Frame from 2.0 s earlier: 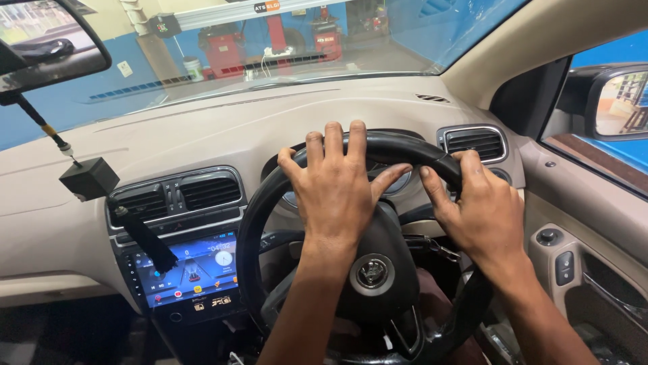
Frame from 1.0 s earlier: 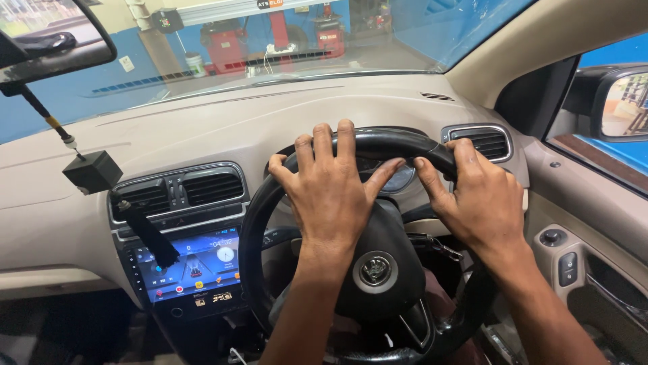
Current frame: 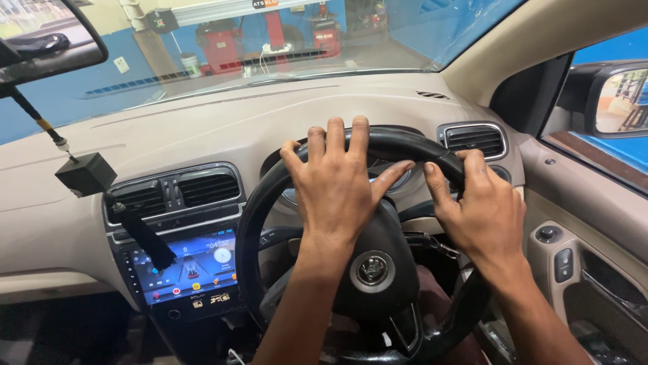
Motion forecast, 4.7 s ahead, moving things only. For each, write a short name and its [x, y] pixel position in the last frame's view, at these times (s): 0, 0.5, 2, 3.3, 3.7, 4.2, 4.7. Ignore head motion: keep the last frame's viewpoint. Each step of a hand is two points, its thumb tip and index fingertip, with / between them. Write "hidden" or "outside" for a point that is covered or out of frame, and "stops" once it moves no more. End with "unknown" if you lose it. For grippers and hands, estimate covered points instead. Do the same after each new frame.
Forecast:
left hand: [408, 166]/[356, 122] [418, 168]/[368, 120] [436, 176]/[392, 119] stops
right hand: [427, 168]/[455, 162] [435, 173]/[460, 173] [450, 182]/[472, 188] stops

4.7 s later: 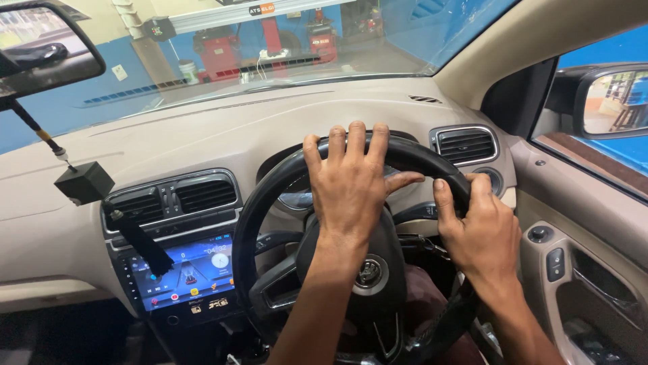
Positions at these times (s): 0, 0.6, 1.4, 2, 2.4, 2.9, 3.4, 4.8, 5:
left hand: [423, 177]/[378, 127] [417, 175]/[368, 125] stops

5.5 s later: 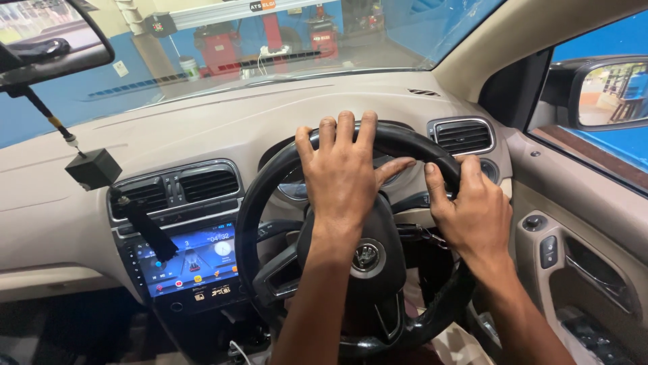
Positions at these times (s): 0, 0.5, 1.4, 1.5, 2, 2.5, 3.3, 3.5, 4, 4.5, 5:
left hand: [411, 161]/[366, 114] [412, 163]/[367, 114] [409, 161]/[371, 111] [408, 161]/[371, 113] [408, 162]/[371, 113] [409, 163]/[371, 113] [370, 160]/[321, 123] [311, 179]/[262, 162] [259, 233]/[227, 228] [292, 185]/[249, 159] [272, 193]/[243, 181]
right hand: [429, 167]/[453, 171] [430, 168]/[454, 172] [432, 166]/[455, 166] [431, 167]/[456, 167] [433, 177]/[457, 166] [435, 179]/[457, 170] [440, 183]/[461, 174] [439, 178]/[458, 165] [405, 151]/[429, 133] [390, 152]/[412, 131] [367, 145]/[389, 126]

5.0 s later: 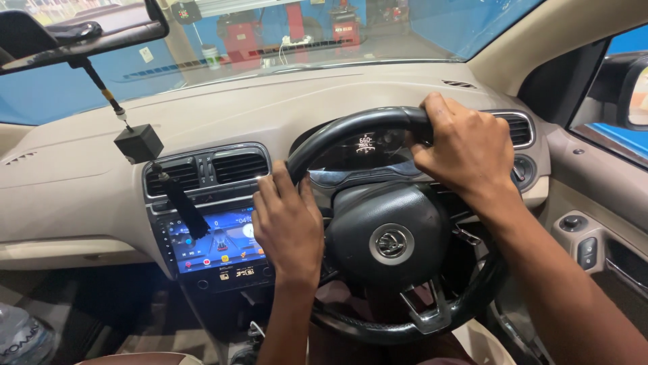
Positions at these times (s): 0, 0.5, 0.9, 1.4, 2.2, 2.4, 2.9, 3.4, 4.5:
left hand: [309, 177]/[282, 164] [303, 182]/[275, 168] [346, 198]/[307, 166] [400, 199]/[360, 184] [407, 218]/[359, 184] [407, 218]/[360, 186] [407, 219]/[359, 186] [403, 221]/[354, 186] [401, 225]/[351, 191]
right hand: [407, 134]/[432, 115] [398, 133]/[427, 116] [420, 144]/[446, 125] [444, 152]/[476, 149] [454, 158]/[479, 157] [454, 159]/[479, 160] [453, 158]/[478, 155] [446, 151]/[472, 145] [439, 148]/[466, 142]

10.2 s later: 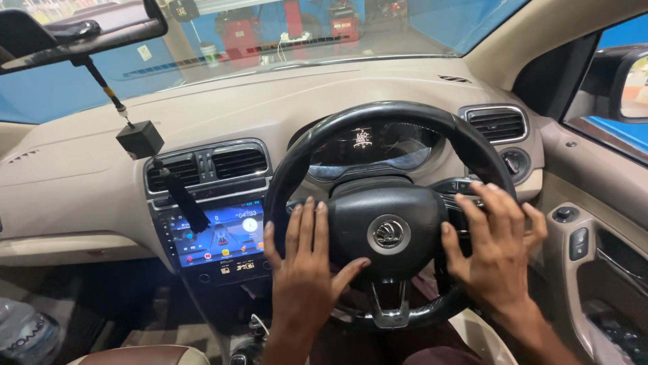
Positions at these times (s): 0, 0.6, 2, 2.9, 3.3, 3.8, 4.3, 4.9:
black steering wheel: [388, 215] [388, 215] [391, 208] [387, 216] [401, 207] [393, 205] stops
left hand: [370, 263]/[322, 209] [364, 263]/[317, 213] [383, 246]/[329, 196] unknown
right hand: [444, 225]/[471, 193] [440, 236]/[458, 196] [424, 219]/[446, 181] [280, 250]/[289, 247] [462, 214]/[469, 209] [473, 213]/[475, 218] [288, 202]/[289, 197] [451, 289]/[456, 289]

